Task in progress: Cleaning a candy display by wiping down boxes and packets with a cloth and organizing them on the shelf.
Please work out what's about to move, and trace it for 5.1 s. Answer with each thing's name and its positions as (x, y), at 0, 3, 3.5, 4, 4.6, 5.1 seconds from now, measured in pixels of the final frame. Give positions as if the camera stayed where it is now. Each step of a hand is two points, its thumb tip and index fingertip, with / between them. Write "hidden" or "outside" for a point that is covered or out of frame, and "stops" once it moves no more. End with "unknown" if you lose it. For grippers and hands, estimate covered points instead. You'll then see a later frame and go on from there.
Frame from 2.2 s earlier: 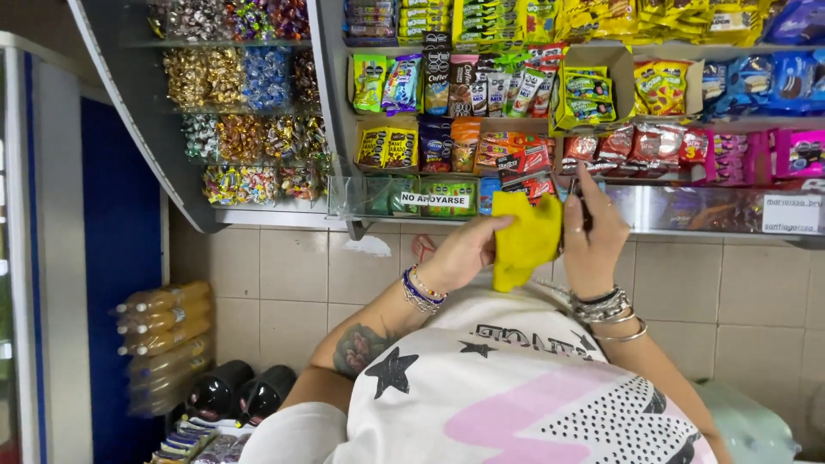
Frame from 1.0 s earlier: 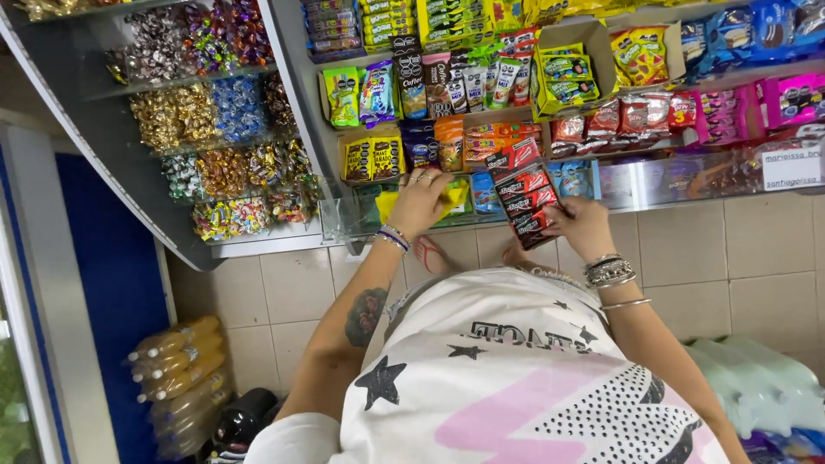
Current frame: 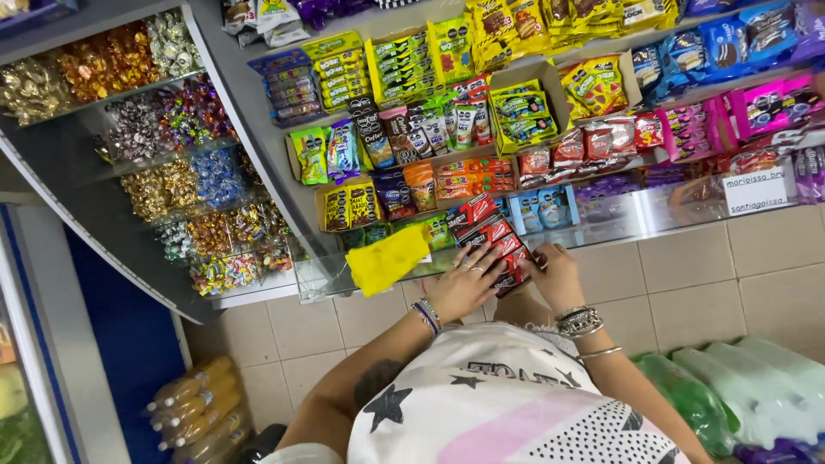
red gum box: (491, 242) hidden hidden hidden (679, 206) (679, 206)
black Topline gum box: hidden outside outside outside (457, 231) (538, 225)
bunch of black gum packs: hidden hidden hidden outside (453, 246) (537, 235)
left hand: (497, 288)/(505, 262) outside outside (93, 20)/(80, 16) (425, 275)/(425, 270) (466, 272)/(458, 258)

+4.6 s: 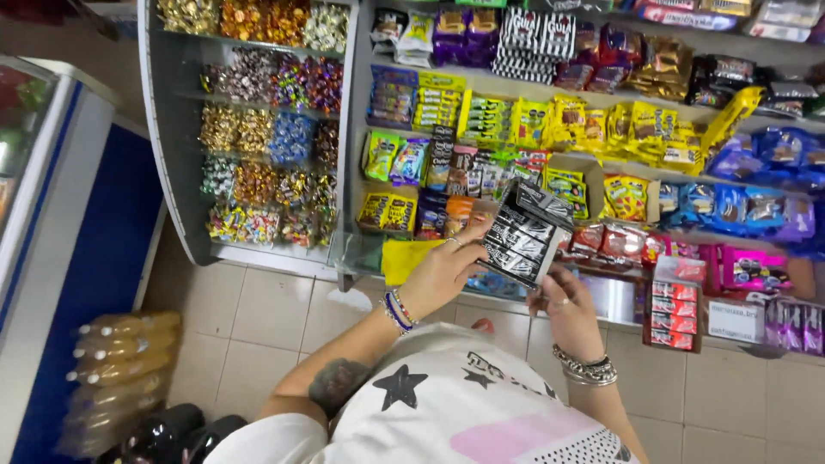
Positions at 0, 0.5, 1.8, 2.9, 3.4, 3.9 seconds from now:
yellow cloth: (407, 260) (407, 260) (437, 274) (649, 382) (651, 335) (597, 292)
black Topline gum box: (523, 237) (558, 281) (566, 288) (566, 288) (572, 290) (567, 310)
single black gum pack: hidden (497, 308) (494, 275) stops
bunch of black gum packs: (518, 246) (556, 287) (565, 296) (565, 296) (564, 297) (562, 318)
left hand: (486, 261)/(489, 257) (490, 292)/(487, 278) (439, 280)/(444, 274) (561, 277)/(540, 239) (575, 262)/(566, 256) (587, 257)/(605, 256)
right hand: (547, 279)/(538, 271) (571, 320)/(572, 319) (510, 311)/(500, 277) (654, 379)/(660, 371) (656, 338)/(667, 324) (582, 315)/(603, 280)

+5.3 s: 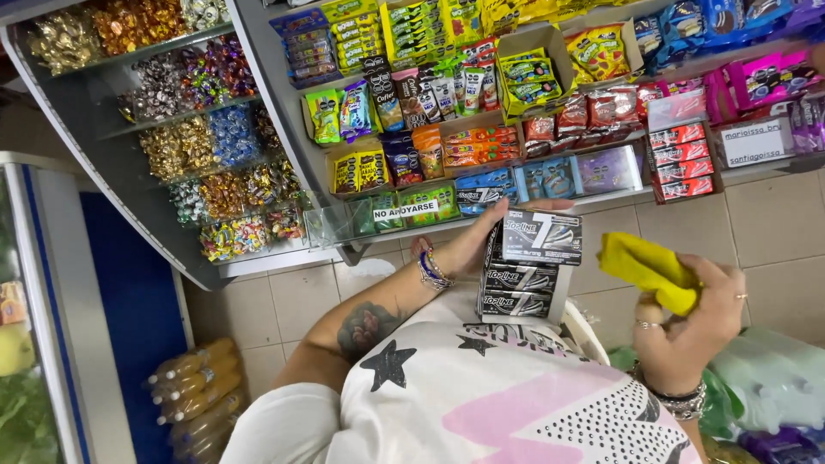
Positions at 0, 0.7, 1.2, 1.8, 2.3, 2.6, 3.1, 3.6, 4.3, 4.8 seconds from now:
yellow cloth: (647, 269) (615, 300) (555, 287) (590, 222) (572, 279) (567, 272) (561, 267) (554, 263) (639, 278) (666, 301)
black Topline gum box: (528, 267) (517, 268) (510, 254) (530, 257) (514, 245) (522, 244) (516, 244) (501, 238) (614, 225) (646, 246)
bunch of black gum packs: (520, 286) (509, 284) (504, 262) (522, 276) (504, 261) (518, 257) (515, 268) (502, 277) (509, 179) (529, 187)
left hand: (507, 200)/(568, 207) (493, 228)/(540, 207) (466, 207)/(488, 195) (491, 215)/(514, 221) (484, 182)/(472, 165) (519, 219)/(525, 211) (535, 238)/(522, 206) (494, 287)/(497, 250) (512, 187)/(505, 168) (531, 186)/(516, 180)
right hand: (658, 302)/(682, 260) (616, 286)/(631, 282) (547, 274)/(550, 265) (578, 199)/(621, 195) (543, 253)/(535, 241) (538, 242)/(545, 243) (530, 244)/(534, 226) (528, 236)/(532, 227) (644, 245)/(637, 246) (673, 267)/(668, 281)

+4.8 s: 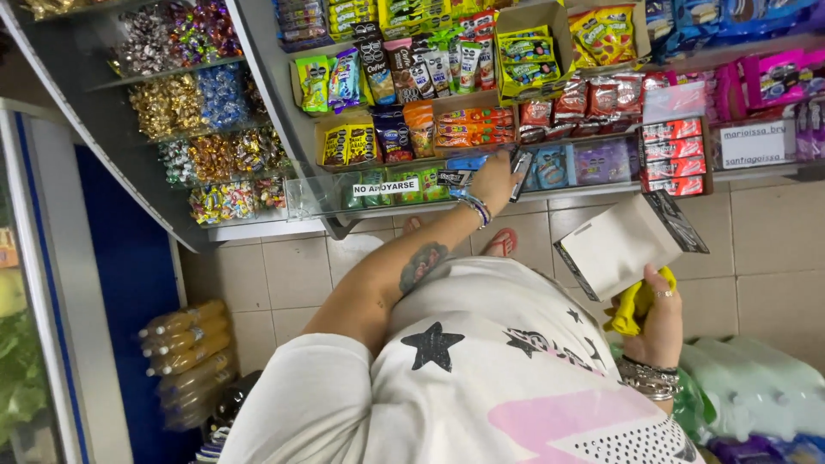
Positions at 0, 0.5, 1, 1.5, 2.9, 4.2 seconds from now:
yellow cloth: (637, 303) (652, 281) (628, 246) (563, 232) (482, 196) (421, 249)
black Topline gum box: (625, 245) (625, 229) (576, 225) (515, 202) (476, 192) (439, 204)
left hand: (521, 174)/(507, 166) (512, 172)/(488, 153) (557, 169)/(560, 182) (472, 132)/(552, 138) (448, 133)/(498, 113) (438, 123)/(488, 162)
right hand: (648, 269)/(642, 284) (654, 248)/(658, 260) (609, 224)/(610, 208) (544, 192)/(574, 176) (498, 187)/(485, 157) (442, 244)/(412, 265)

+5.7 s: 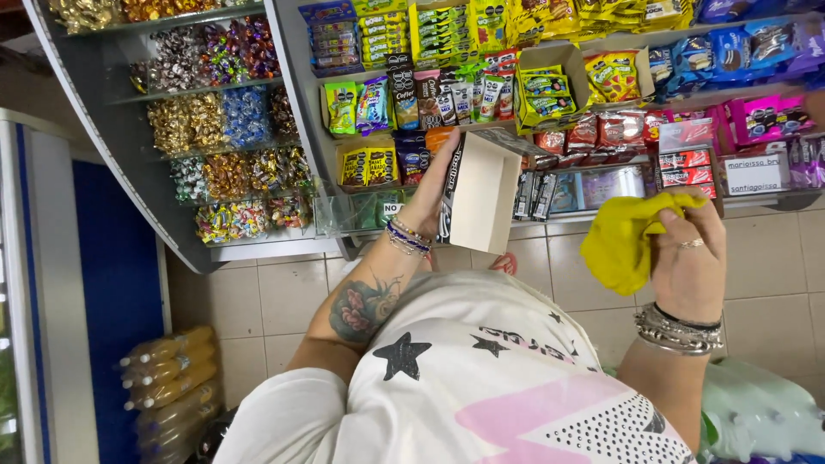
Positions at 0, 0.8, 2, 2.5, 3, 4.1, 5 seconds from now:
yellow cloth: (628, 238) (497, 220) (570, 260) (594, 204) (639, 227) (609, 187) (594, 238)
black Topline gum box: (482, 191) (509, 212) (537, 193) (516, 208) (504, 152) (543, 223) (541, 289)
left hand: (454, 132)/(492, 155) (463, 176)/(520, 136) (517, 255)/(543, 159) (515, 270)/(540, 163) (500, 192)/(449, 95) (538, 259)/(558, 178) (559, 250)/(588, 213)
right hand: (668, 216)/(667, 202) (503, 239)/(495, 235) (592, 254)/(585, 240) (591, 226)/(607, 201) (661, 246)/(647, 231) (602, 210)/(603, 192) (579, 258)/(586, 242)

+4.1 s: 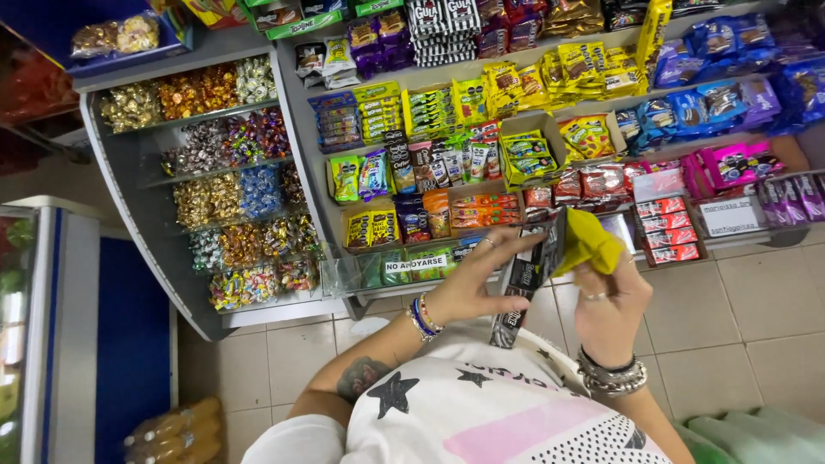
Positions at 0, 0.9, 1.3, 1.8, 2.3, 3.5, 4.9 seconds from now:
yellow cloth: (588, 241) (574, 290) (595, 285) (523, 277) (470, 320) (527, 292) (556, 314)
black Topline gum box: (528, 277) (534, 340) (542, 328) (516, 283) (474, 267) (409, 261) (406, 253)
single black gum pack: (467, 251) (467, 251) (467, 251) (467, 251) (467, 251) (467, 251) (482, 245)
left hand: (527, 311)/(538, 236) (544, 302)/(573, 265) (570, 310)/(585, 270) (505, 229)/(542, 196) (460, 201)/(497, 200) (393, 248)/(386, 234) (462, 255)/(471, 248)
right hand: (584, 262)/(584, 246) (563, 308)/(567, 293) (585, 305)/(580, 282) (531, 289)/(530, 272) (476, 325)/(468, 321) (538, 300)/(545, 286) (561, 326)/(577, 315)

